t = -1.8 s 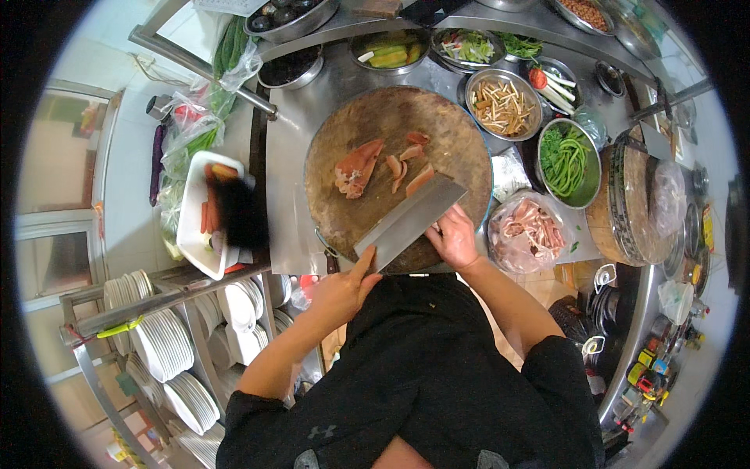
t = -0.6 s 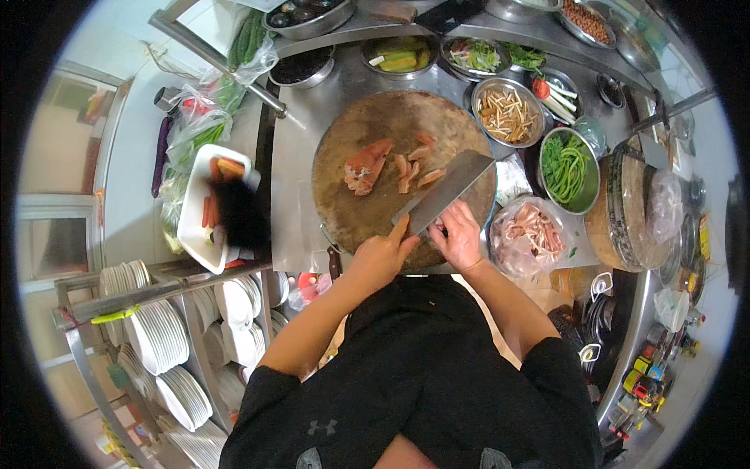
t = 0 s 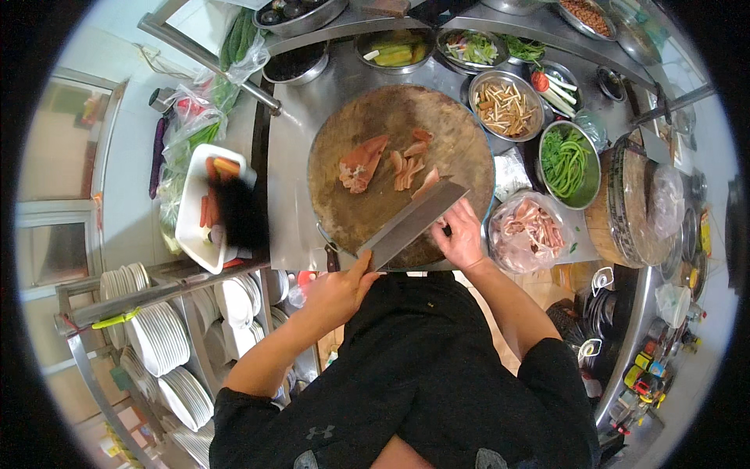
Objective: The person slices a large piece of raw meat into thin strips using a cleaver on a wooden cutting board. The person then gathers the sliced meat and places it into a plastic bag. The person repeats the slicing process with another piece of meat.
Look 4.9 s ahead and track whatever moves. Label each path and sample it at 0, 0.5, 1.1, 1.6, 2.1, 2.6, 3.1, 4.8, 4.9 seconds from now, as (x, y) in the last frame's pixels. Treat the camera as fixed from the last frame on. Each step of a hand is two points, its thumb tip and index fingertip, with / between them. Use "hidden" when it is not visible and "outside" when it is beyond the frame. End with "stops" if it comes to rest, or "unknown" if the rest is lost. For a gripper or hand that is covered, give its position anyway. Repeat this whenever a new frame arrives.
steel cleaver: (412, 222) (440, 192) (410, 223) (436, 201) (437, 178) (432, 199) (431, 208) stops
left hand: (375, 279)/(367, 253) (415, 243)/(401, 222) (375, 274)/(367, 253) (406, 253)/(394, 237) (402, 229)/(400, 221) (392, 247)/(386, 239) (402, 259)/(390, 245) (386, 267)/(376, 256) (390, 263)/(380, 253)
right hand: (438, 222)/(440, 214) (440, 212)/(443, 201) (440, 210)/(445, 203) (440, 216)/(445, 211) (436, 204)/(436, 196) (442, 208)/(444, 201) stops

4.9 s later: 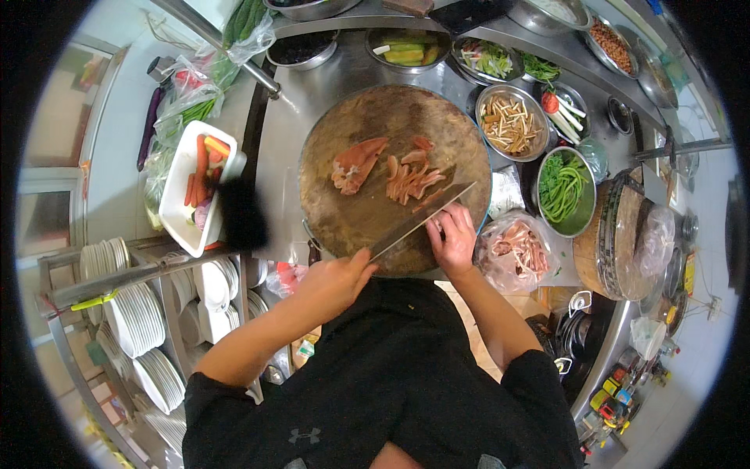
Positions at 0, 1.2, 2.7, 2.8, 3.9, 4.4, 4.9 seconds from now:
steel cleaver: (420, 218) (456, 184) (422, 217) (440, 203) (454, 179) (429, 210) (442, 201)
left hand: (375, 270)/(366, 258) (409, 228)/(397, 224) (371, 259)/(359, 254) (393, 245)/(380, 239) (410, 219)/(401, 210) (374, 253)/(364, 244) (388, 240)/(381, 229)

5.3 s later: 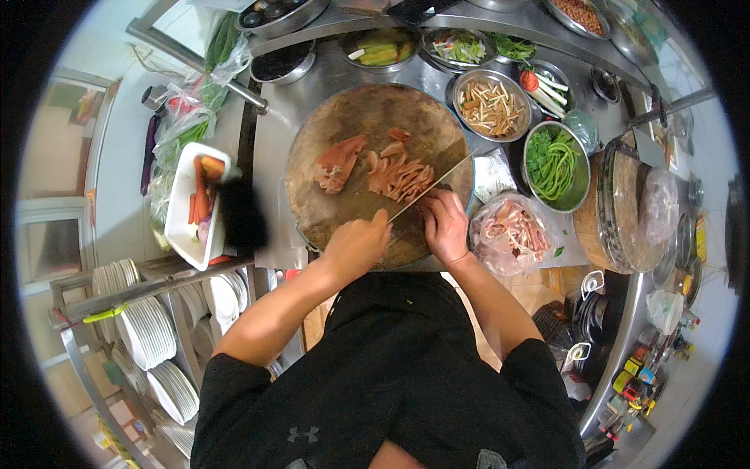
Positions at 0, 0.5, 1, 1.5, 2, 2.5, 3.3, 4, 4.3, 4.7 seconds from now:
steel cleaver: (430, 183) (408, 208) (434, 177) (435, 169) (431, 172) (413, 206) (426, 183) (429, 183) (413, 204) (439, 186)
left hand: (389, 228)/(380, 222) (359, 252)/(348, 245) (400, 217)/(389, 212) (400, 219)/(391, 211) (386, 221)/(379, 212) (355, 251)/(349, 245) (380, 225)/(370, 219) (386, 224)/(377, 216) (360, 246)/(351, 237) (389, 225)/(383, 218)
right hand: (429, 210)/(426, 202) (430, 208)/(428, 201) (434, 205)/(433, 198) (430, 206)/(428, 200) (432, 204)/(431, 200) (434, 204)/(435, 201) (437, 201)/(437, 197) (436, 201)/(438, 198) (435, 203)/(436, 200) (443, 197)/(444, 195)

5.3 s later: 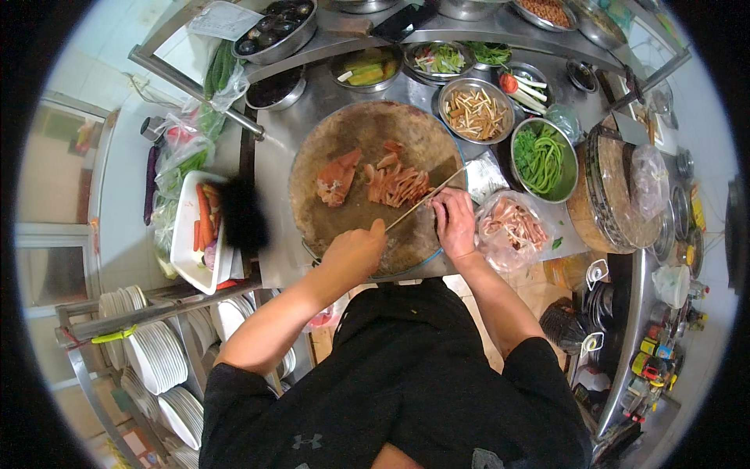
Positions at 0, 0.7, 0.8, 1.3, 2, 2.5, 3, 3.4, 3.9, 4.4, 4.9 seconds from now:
steel cleaver: (424, 199) (422, 200) (429, 195) (420, 197) (349, 212) (372, 220) (459, 249) (505, 262) (413, 219) (300, 232) (317, 226)
sliced raw meat strips: (397, 182) (397, 182) (397, 182) (397, 182) (393, 180) (377, 189) (485, 208) (510, 211) hidden hidden hidden
left hand: (386, 240)/(374, 234) (383, 241)/(370, 234) (392, 236)/(379, 230) (379, 241)/(368, 233) (349, 264)/(349, 271) (368, 253)/(366, 263) (444, 277)/(432, 286) (484, 272)/(481, 284) (388, 276)/(386, 286) (318, 272)/(316, 279) (341, 287)/(325, 259)
right hand: (439, 202)/(440, 199) (440, 202)/(442, 200) (440, 202)/(442, 199) (442, 202)/(441, 200) (414, 179)/(428, 155) (370, 198)/(379, 172) (472, 216)/(494, 200) (503, 214)/(515, 202) (519, 211)/(523, 199) (369, 208)/(365, 184) (394, 200)/(379, 187)

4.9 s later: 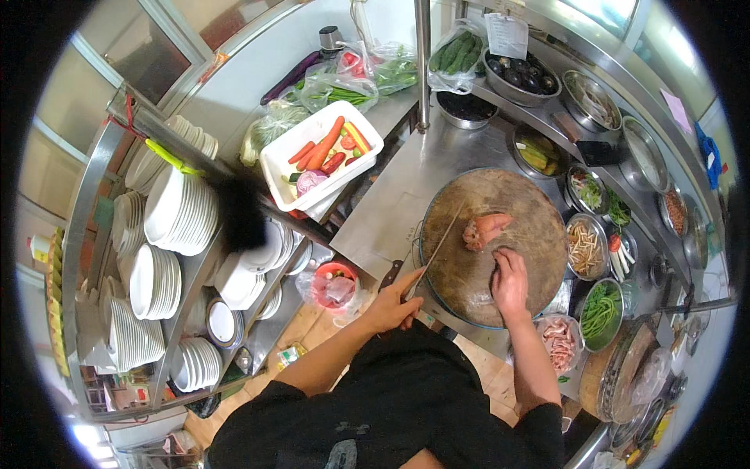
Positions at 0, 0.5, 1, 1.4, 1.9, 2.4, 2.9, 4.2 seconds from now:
steel cleaver: (441, 240) (447, 234) (498, 254) (496, 253) (489, 259) (511, 250) (487, 263) (513, 254)
chunk of raw meat: (484, 230) (490, 223) (506, 235) (507, 233) (508, 235) (514, 231) (506, 237) (507, 236)
left hand: (423, 300)/(422, 269) (424, 291)/(423, 266) (459, 286)/(467, 259) (462, 284)/(472, 256) (453, 287)/(462, 260) (479, 275)/(487, 251) (449, 288)/(460, 262) (485, 278)/(487, 256)
right hand: (500, 267)/(499, 249) (477, 244)/(479, 225) (488, 280)/(496, 265) (485, 282)/(493, 270) (487, 281)/(494, 270) (489, 277)/(497, 265) (486, 282)/(493, 271) (502, 273)/(505, 267)

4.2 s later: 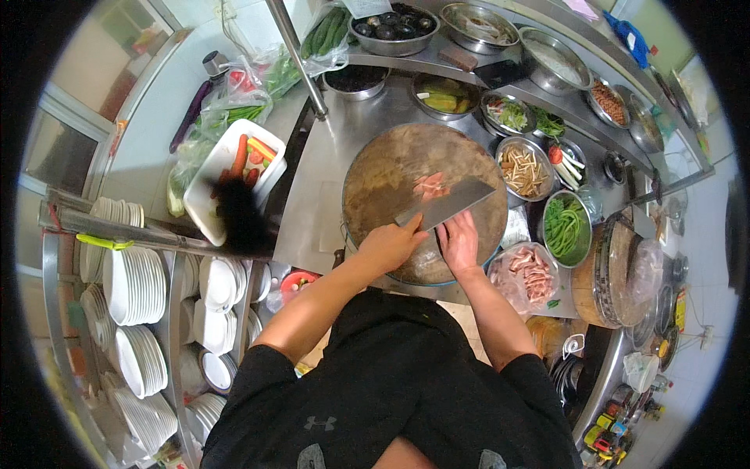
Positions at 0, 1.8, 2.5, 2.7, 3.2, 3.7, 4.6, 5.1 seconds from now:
steel cleaver: (444, 204) (442, 229) (435, 233) (431, 235) (454, 196) (444, 227) (451, 223) (446, 219)
chunk of raw meat: (431, 189) (433, 213) (440, 209) stops
left hand: (423, 238)/(418, 216) (410, 268)/(404, 245) (392, 262)/(386, 254) (391, 267)/(383, 256) (424, 235)/(420, 227) (407, 260)/(399, 253) (397, 259)/(395, 252) (395, 249)/(389, 241)
right hand: (442, 226)/(442, 219) (442, 245)/(443, 232) (445, 237)/(446, 227) (444, 239)/(446, 230) (443, 233)/(446, 224) (443, 239)/(447, 230) (446, 234)/(449, 230) (451, 231)/(451, 226)

